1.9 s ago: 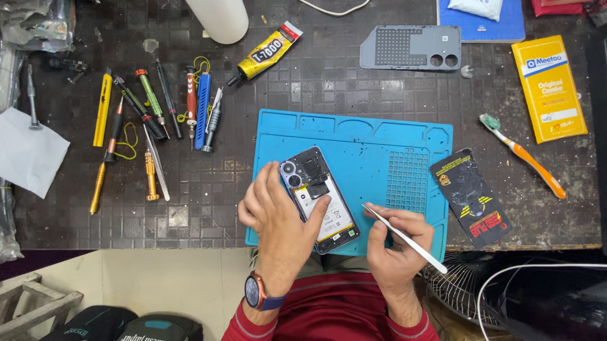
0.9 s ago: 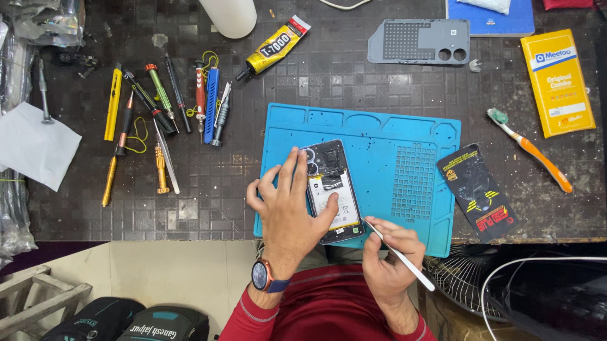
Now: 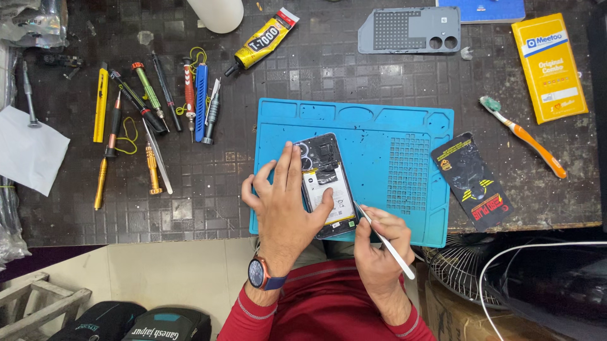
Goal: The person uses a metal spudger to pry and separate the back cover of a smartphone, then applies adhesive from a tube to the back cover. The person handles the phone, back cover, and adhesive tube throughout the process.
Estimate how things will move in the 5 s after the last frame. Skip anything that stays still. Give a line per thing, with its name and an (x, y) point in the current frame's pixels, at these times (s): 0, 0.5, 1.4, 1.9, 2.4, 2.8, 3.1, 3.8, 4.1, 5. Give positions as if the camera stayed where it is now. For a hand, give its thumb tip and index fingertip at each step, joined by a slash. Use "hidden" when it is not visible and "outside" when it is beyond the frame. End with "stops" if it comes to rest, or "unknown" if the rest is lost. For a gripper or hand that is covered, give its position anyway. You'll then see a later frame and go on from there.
smartphone with exposed battery: (327, 187) (327, 186) (333, 203) (330, 209) stops
silver metal tweezers-like pry tool: (385, 242) (391, 233) (396, 206) (386, 210) (379, 211) (374, 206) (382, 196) stops
left hand: (329, 193)/(292, 148) (328, 192)/(293, 149) (338, 198)/(291, 158) (331, 187)/(300, 164) (330, 188)/(306, 164) stops
right hand: (361, 218)/(377, 224) (366, 216)/(383, 216) (368, 196)/(385, 194) (360, 198)/(378, 197) (355, 194)/(368, 199) (352, 190)/(364, 194) (357, 183)/(368, 186) (358, 184)/(372, 185) (360, 184)/(374, 185) (357, 184)/(368, 186)

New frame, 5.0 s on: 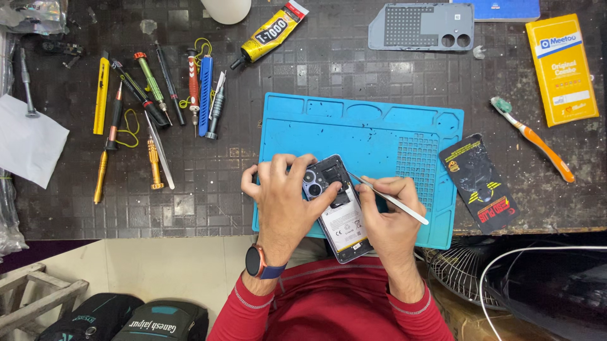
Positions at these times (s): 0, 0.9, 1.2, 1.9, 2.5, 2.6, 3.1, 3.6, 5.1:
silver metal tweezers-like pry tool: (389, 198) (390, 188) (392, 186) (401, 170) (393, 166) stops
left hand: (338, 187)/(313, 162) (338, 187)/(313, 162) (342, 185)/(334, 159) (356, 176)/(356, 172) (361, 186)/(354, 156) (361, 187)/(354, 155) (360, 187)/(351, 159) stops
right hand: (365, 185)/(377, 187) (366, 180)/(375, 176) (367, 179)/(376, 175) (382, 176)/(408, 161) (388, 165)/(375, 159) (391, 168)/(372, 156) (391, 174)/(378, 164) (379, 175)/(371, 156) (383, 177)/(386, 164)

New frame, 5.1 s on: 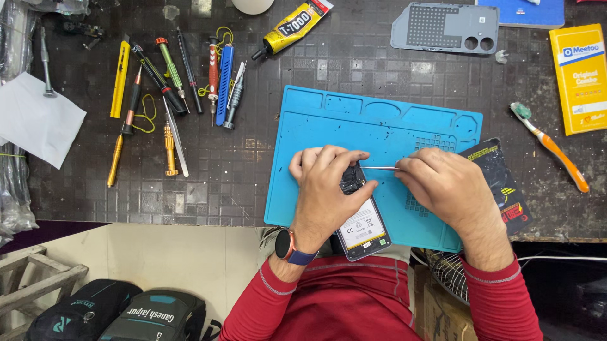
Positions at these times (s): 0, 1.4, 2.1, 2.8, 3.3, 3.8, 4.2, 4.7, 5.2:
smartphone with exposed battery: (356, 208) (355, 209) (355, 209) (355, 209) (355, 210) (350, 202) (341, 203) (323, 201) (323, 202)
silver metal tweezers-like pry tool: (407, 169) (406, 165) (405, 164) (405, 167) (404, 168) (403, 169) (402, 171) (395, 183) (396, 179)
left hand: (373, 185)/(366, 158) (373, 185)/(365, 157) (373, 186)/(365, 158) (372, 185)/(365, 157) (373, 185)/(364, 156) (374, 271)/(389, 237) (348, 251)/(362, 244) (310, 251)/(326, 246) (311, 192)/(313, 176)
right hand: (398, 178)/(402, 165) (396, 174)/(396, 161) (395, 174)/(395, 161) (392, 175)/(395, 161) (393, 173)/(396, 162) (393, 176)/(396, 160) (394, 180)/(398, 166) (387, 190)/(387, 175) (389, 185)/(391, 173)

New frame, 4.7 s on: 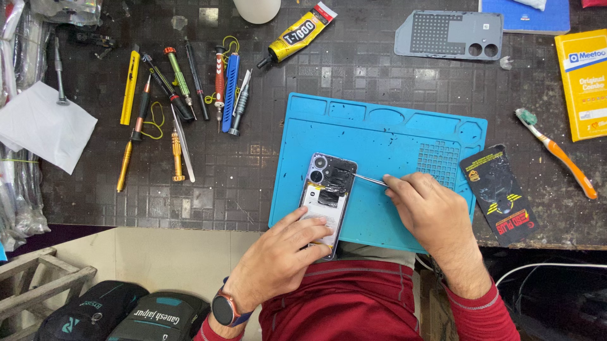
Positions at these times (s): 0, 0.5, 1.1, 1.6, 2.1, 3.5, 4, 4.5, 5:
silver metal tweezers-like pry tool: (396, 187) (396, 182) (397, 184) (397, 185) (397, 183) (419, 201) (440, 205) (382, 192) (386, 193)
left hand: (311, 254)/(327, 249) (311, 195)/(313, 180) (344, 190)/(352, 161) (344, 191)/(350, 162) (343, 191)/(349, 162) (310, 164)/(307, 161) (328, 168)/(319, 162) (340, 186)/(342, 173) (342, 179)/(349, 168)
right hand: (388, 194)/(387, 178) (389, 188)/(391, 176) (387, 190)/(394, 175) (386, 191)/(395, 179) (388, 183)/(394, 173) (415, 202)/(422, 201) (435, 204)/(446, 201) (373, 192)/(380, 187) (379, 193)/(386, 189)

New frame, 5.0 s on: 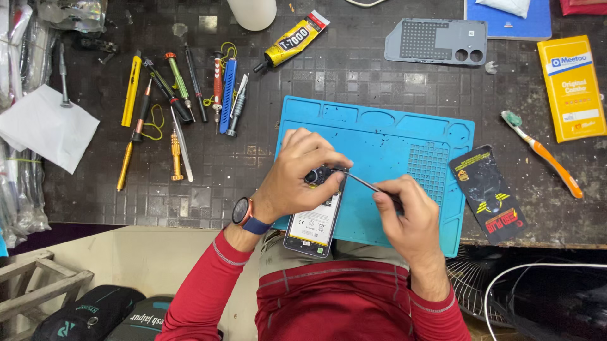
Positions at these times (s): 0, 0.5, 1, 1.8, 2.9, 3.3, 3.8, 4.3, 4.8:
silver metal tweezers-like pry tool: (381, 192) (398, 201) (401, 207) (402, 213) (439, 232) (407, 218) (407, 220) (406, 223) (403, 225)
left hand: (338, 178)/(345, 167) (374, 190)/(380, 178) (373, 194)/(379, 186) (372, 194)/(375, 186) (254, 142)/(260, 137) (373, 202)/(375, 191) (376, 205)/(378, 198) (377, 207)/(378, 200) (381, 207)/(386, 202)
right hand: (375, 193)/(381, 189) (390, 196)/(397, 196) (391, 203)/(402, 203) (393, 208)/(403, 208) (427, 230)/(432, 229) (399, 216)/(408, 212) (399, 216)/(407, 212) (397, 219)/(405, 215) (393, 220)/(402, 217)

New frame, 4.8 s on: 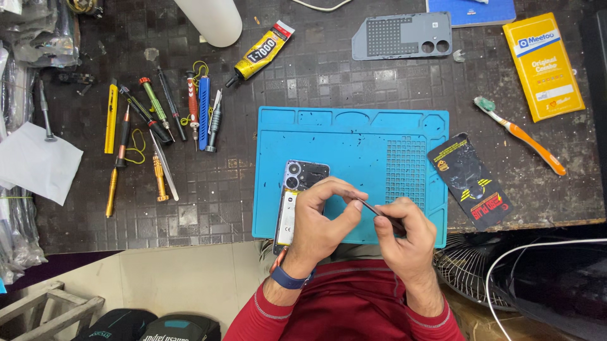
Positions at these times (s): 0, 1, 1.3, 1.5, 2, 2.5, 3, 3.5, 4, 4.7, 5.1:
silver metal tweezers-like pry tool: (385, 218) (384, 219) (384, 220) (382, 223) (386, 228) (413, 241) (400, 226) (411, 211) (425, 200) (419, 212) (419, 211)
left hand: (358, 203)/(362, 197) (358, 204)/(360, 196) (355, 202)/(357, 196) (351, 204)/(353, 198) (354, 205)/(356, 205) (223, 155)/(228, 154) (247, 173)/(256, 190) (305, 183)/(274, 163) (324, 217)/(275, 182) (319, 217)/(280, 171) (293, 179)/(307, 169)
right hand: (374, 214)/(383, 210) (376, 216)/(383, 213) (375, 217)/(382, 216) (374, 219)/(381, 218) (377, 223)/(383, 223) (400, 239)/(405, 238) (396, 226)/(401, 224) (412, 221)/(417, 207) (406, 229)/(419, 194) (416, 222)/(410, 205) (416, 220)/(411, 204)

